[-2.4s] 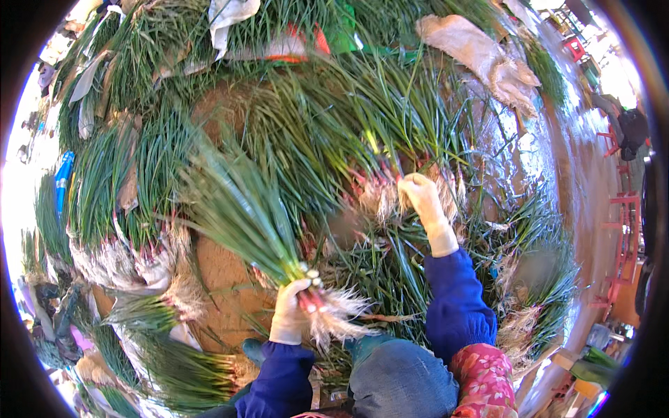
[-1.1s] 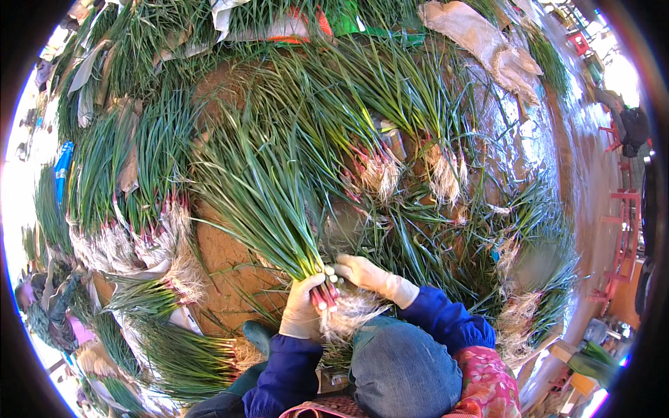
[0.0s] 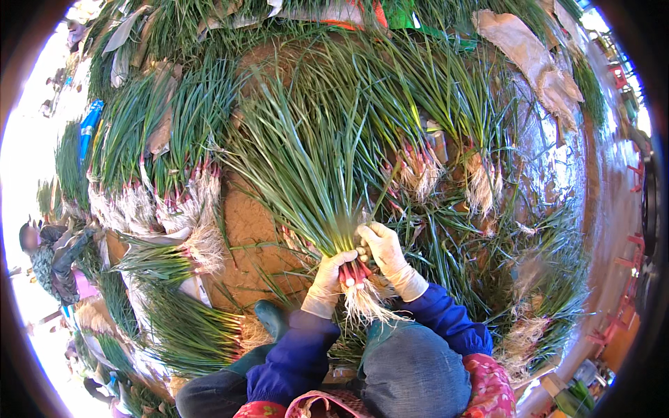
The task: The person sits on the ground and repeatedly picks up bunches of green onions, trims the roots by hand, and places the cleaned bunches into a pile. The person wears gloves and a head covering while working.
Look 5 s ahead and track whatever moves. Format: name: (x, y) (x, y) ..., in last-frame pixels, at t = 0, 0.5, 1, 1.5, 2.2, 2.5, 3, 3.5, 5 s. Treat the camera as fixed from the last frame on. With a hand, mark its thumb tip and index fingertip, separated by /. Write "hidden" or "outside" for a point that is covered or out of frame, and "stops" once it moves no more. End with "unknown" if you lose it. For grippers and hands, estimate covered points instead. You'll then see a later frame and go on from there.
large bunch of green onions: (322, 209) (307, 208) (320, 212) (331, 221) (256, 212) (269, 198) (291, 205) (307, 199) (307, 217)
single green onion: hidden hidden hidden hidden (401, 131) (399, 116) (364, 157) hidden hidden
left hand: (352, 251)/(361, 251) (329, 259)/(336, 247) (338, 252)/(355, 256) (356, 262)/(359, 262) (275, 265)/(280, 253) (289, 243)/(300, 222) (319, 247)/(323, 234) (324, 236)/(333, 256) (322, 267)/(329, 269)
right hand: (360, 229)/(357, 235) (400, 165)/(405, 162) (372, 264)/(368, 247) (366, 219)/(370, 216) (400, 160)/(409, 151) (414, 145)/(417, 140) (384, 151)/(385, 150) (353, 255)/(353, 253) (344, 262)/(340, 258)

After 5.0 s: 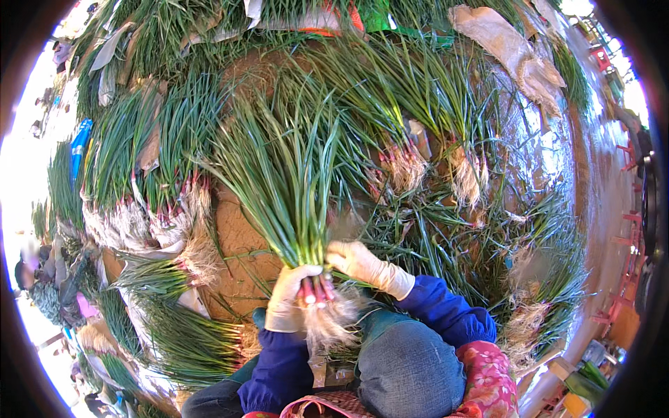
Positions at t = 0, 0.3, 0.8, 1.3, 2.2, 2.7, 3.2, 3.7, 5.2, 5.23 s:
large bunch of green onions: (296, 222) (220, 215) (271, 215) (278, 211) (289, 227) (296, 233) (282, 230) (305, 228) (283, 214) (283, 214)
single green onion: hidden hidden (376, 106) (359, 149) hidden hidden hidden hidden hidden hidden
left hand: (313, 269)/(321, 271) (242, 260)/(248, 246) (281, 257)/(301, 233) (310, 249)/(316, 234) (309, 262)/(323, 247) (317, 270)/(334, 267) (302, 266)/(316, 251) (333, 270)/(341, 270) (309, 261)/(314, 249) (309, 260)/(314, 249)
right hand: (335, 264)/(331, 260) (388, 198)/(385, 195) (405, 134)/(406, 128) (377, 178)/(374, 180) (340, 256)/(335, 242) (346, 228)/(345, 226) (391, 219)/(395, 219) (348, 246)/(346, 248) (408, 148)/(411, 148) (406, 148)/(409, 148)

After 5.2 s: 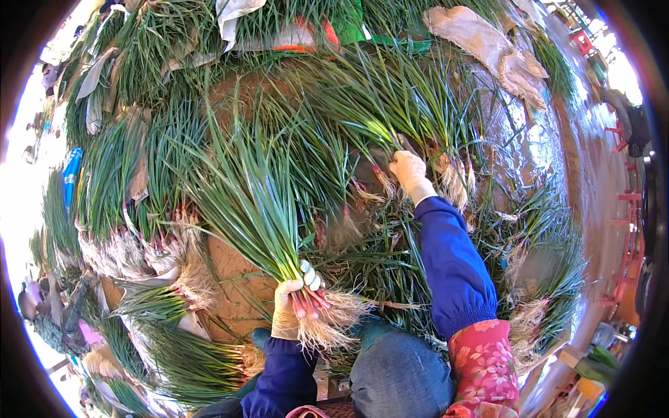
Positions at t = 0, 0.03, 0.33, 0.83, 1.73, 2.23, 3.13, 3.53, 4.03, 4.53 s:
large bunch of green onions: (270, 238) (270, 238) (275, 235) (287, 233) (238, 256) (262, 239) (281, 245) (276, 252) (289, 251) (289, 256)
few green onion stalks: (378, 134) (376, 133) (363, 150) (356, 154) (356, 154) (361, 155) hidden hidden hidden hidden
left hand: (298, 282)/(303, 270) (299, 282)/(303, 269) (302, 281)/(306, 268) (318, 276)/(330, 260) (258, 301)/(263, 283) (287, 277)/(292, 258) (304, 279)/(325, 266) (303, 290)/(320, 273) (312, 288)/(326, 276) (312, 293)/(327, 284)
right hand: (391, 159)/(395, 159) (390, 159)/(393, 159) (379, 180)/(384, 177) (347, 273)/(350, 261) (387, 286)/(392, 281) (374, 175)/(382, 173) (341, 251)/(344, 245) (345, 209)/(360, 203) (341, 252)/(341, 247) (339, 252)/(338, 259)

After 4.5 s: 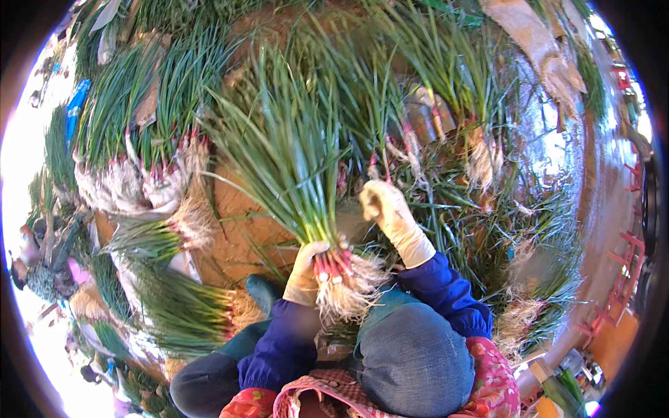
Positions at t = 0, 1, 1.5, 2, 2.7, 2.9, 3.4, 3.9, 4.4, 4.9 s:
large bunch of green onions: (303, 199) (246, 173) (313, 177) (320, 172) (311, 181) (310, 178) (304, 194) (285, 197) (295, 178) (331, 186)
left hand: (322, 243)/(338, 236) (262, 221)/(276, 194) (338, 219)/(358, 201) (343, 217)/(360, 211) (326, 233)/(340, 219) (328, 229)/(344, 208) (318, 234)/(332, 219) (290, 244)/(308, 231) (314, 233)/(332, 213) (341, 235)/(369, 230)
right hand: (361, 202)/(359, 210) (431, 115)/(436, 119) (380, 231)/(379, 226) (364, 196)/(363, 197) (443, 120)/(448, 120) (456, 125)/(461, 123) (407, 220)/(405, 232) (389, 250)/(392, 255) (417, 139)/(420, 139) (370, 203)/(370, 206)

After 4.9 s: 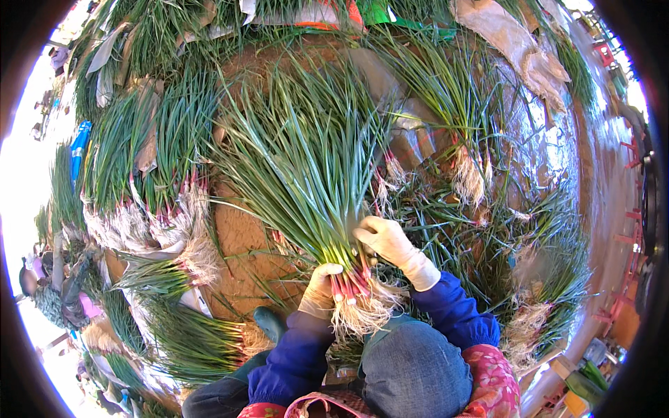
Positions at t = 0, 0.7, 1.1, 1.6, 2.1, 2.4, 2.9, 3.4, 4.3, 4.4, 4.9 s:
large bunch of green onions: (322, 222) (290, 234) (310, 228) (303, 239) (312, 232) (307, 237) (306, 237) (305, 231) (298, 256) (292, 260) (363, 243)
single green onion: hidden (390, 153) (348, 218) hidden hidden hidden hidden hidden hidden hidden hidden
left hand: (335, 267)/(363, 259) (305, 281)/(320, 258) (332, 275)/(352, 260) (323, 280)/(349, 273) (333, 278)/(354, 270) (326, 281)/(350, 277) (331, 275)/(347, 275) (332, 277)/(345, 283) (302, 297)/(334, 278) (295, 301)/(325, 283) (341, 284)/(323, 267)
right hand: (359, 234)/(361, 236) (409, 201)/(410, 199) (372, 266)/(376, 263) (334, 249)/(337, 248) (346, 243)/(352, 238) (345, 255)/(345, 255) (335, 245)/(342, 238) (327, 258)/(335, 250) (356, 269)/(362, 269) (366, 239)/(364, 225) (347, 285)/(337, 272)

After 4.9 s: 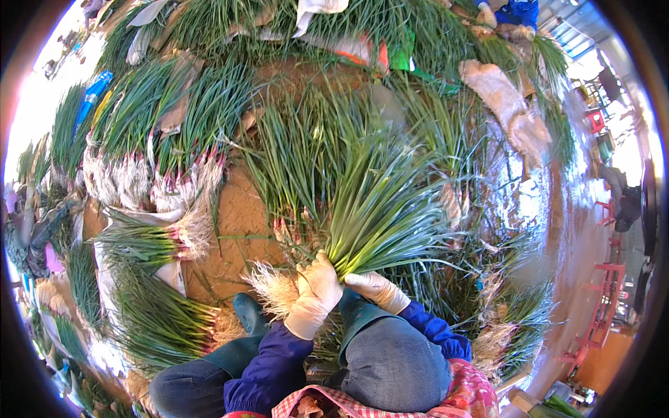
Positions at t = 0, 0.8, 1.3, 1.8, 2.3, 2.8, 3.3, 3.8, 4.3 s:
large bunch of green onions: (358, 240) (356, 231) (269, 232) (286, 180) (147, 165) (68, 259) (79, 284) (69, 350) (188, 374)
left hand: (332, 275)/(319, 257) (333, 274)/(326, 259) (256, 260)/(292, 245) (276, 184)/(288, 162) (118, 157)/(135, 106) unknown
right hand: (341, 273)/(330, 263) (352, 277)/(363, 271) (394, 217)/(384, 215) (435, 280)/(431, 290) (427, 353)/(409, 330) (248, 356)/(247, 305) (244, 361)/(233, 322) (339, 253)/(346, 223) (339, 261)/(338, 248)

